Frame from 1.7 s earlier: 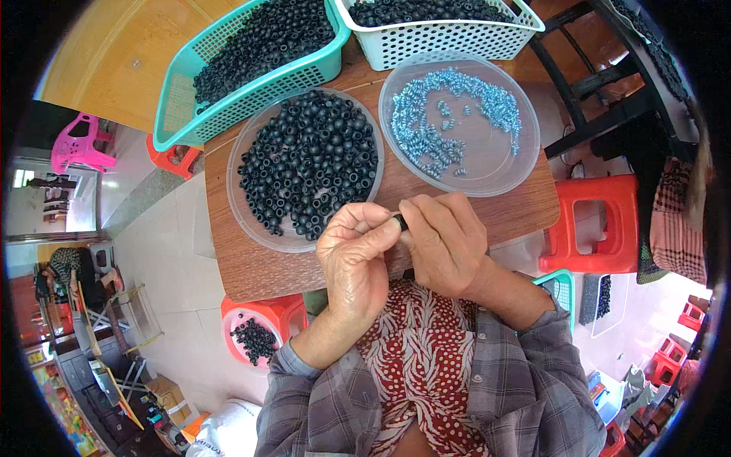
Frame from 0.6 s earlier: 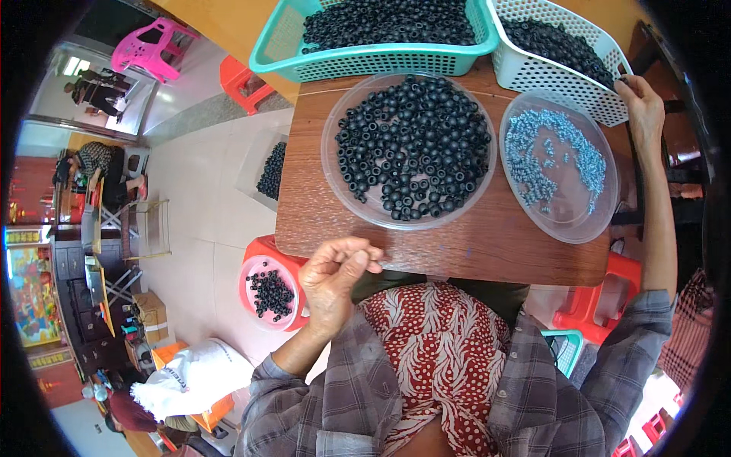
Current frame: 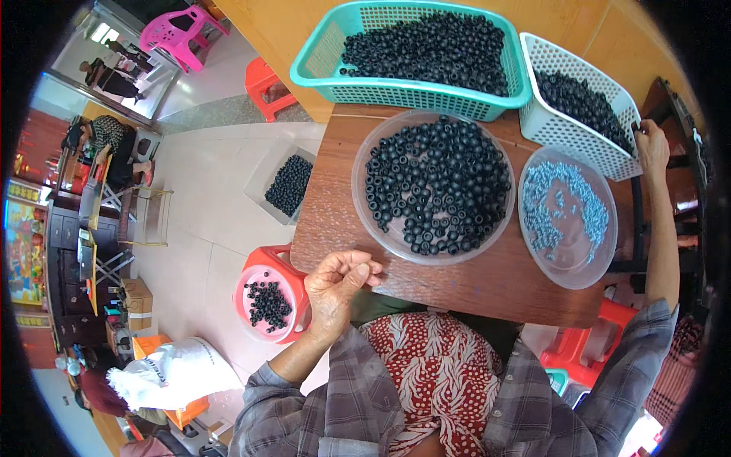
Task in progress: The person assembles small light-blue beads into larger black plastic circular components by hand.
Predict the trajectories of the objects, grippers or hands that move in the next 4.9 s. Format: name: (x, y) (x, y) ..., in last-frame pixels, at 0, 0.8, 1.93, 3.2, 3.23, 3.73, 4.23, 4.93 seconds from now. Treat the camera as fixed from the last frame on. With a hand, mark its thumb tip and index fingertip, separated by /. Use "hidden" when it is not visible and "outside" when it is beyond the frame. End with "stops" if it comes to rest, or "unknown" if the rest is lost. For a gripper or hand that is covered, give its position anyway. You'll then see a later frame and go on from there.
black plastic ring bead: hidden hidden hidden (428, 222) (433, 224) (466, 237) (479, 251) (506, 270)
left hand: (363, 267)/(363, 259) (357, 265)/(359, 255) (344, 227)/(343, 218) (426, 226)/(421, 207) (428, 228)/(423, 209) (461, 245)/(458, 226) (474, 258)/(478, 241) (499, 274)/(498, 254)
right hand: (638, 128)/(642, 125) (456, 212)/(446, 190) (397, 234)/(399, 229) (457, 238)/(460, 228) (454, 241)/(458, 230) (477, 248)/(481, 241) (488, 255)/(481, 261) (507, 288)/(521, 273)

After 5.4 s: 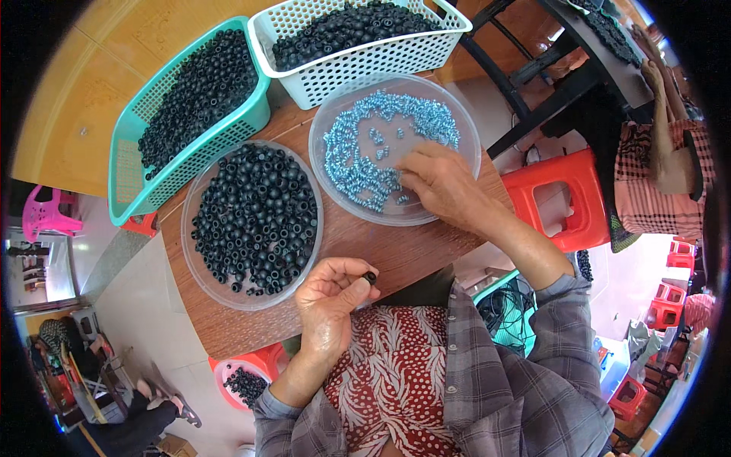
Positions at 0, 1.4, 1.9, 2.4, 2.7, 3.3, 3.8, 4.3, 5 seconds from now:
small light-blue bead: hidden hidden hidden hidden hidden hidden hidden (400, 196) (365, 263)
left hand: (366, 282)/(362, 270) (367, 283)/(363, 274) (367, 283)/(362, 273) (367, 284)/(362, 273) (366, 284)/(362, 271) (368, 284)/(363, 274) (367, 285)/(363, 273) (368, 272)/(363, 259) (361, 273)/(350, 256)
right hand: (413, 172)/(408, 163) (439, 131)/(430, 126) (416, 133)/(408, 129) (412, 133)/(409, 131) (417, 137)/(409, 136) (407, 143)/(407, 137) (408, 140)/(413, 137) (402, 194)/(397, 189) (378, 266)/(375, 258)

